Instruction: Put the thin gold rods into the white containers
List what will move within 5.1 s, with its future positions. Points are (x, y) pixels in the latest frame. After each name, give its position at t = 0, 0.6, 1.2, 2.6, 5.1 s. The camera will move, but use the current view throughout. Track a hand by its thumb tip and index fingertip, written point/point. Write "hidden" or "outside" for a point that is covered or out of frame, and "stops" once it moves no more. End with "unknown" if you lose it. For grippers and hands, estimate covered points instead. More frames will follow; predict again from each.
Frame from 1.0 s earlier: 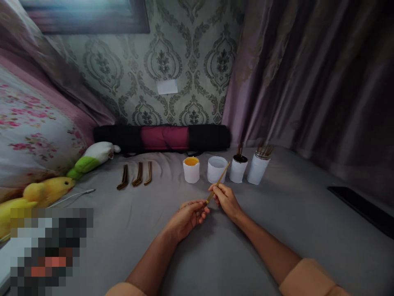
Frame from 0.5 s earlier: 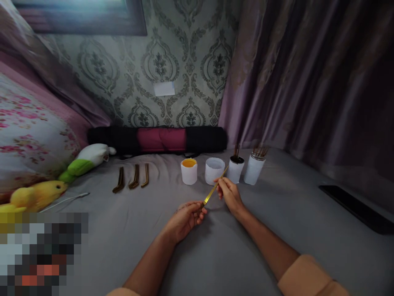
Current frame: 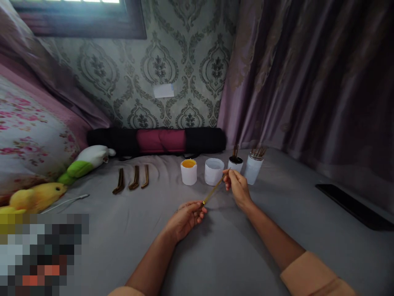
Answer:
thin gold rod: (215, 189) (218, 189) (223, 188) hidden hidden
left hand: (202, 204)/(203, 204) (202, 204)/(203, 203) (199, 203)/(201, 201) (192, 200)/(195, 197) (192, 199)/(196, 197)
right hand: (231, 171)/(224, 173) (236, 172)/(232, 174) (243, 169)/(241, 173) unknown

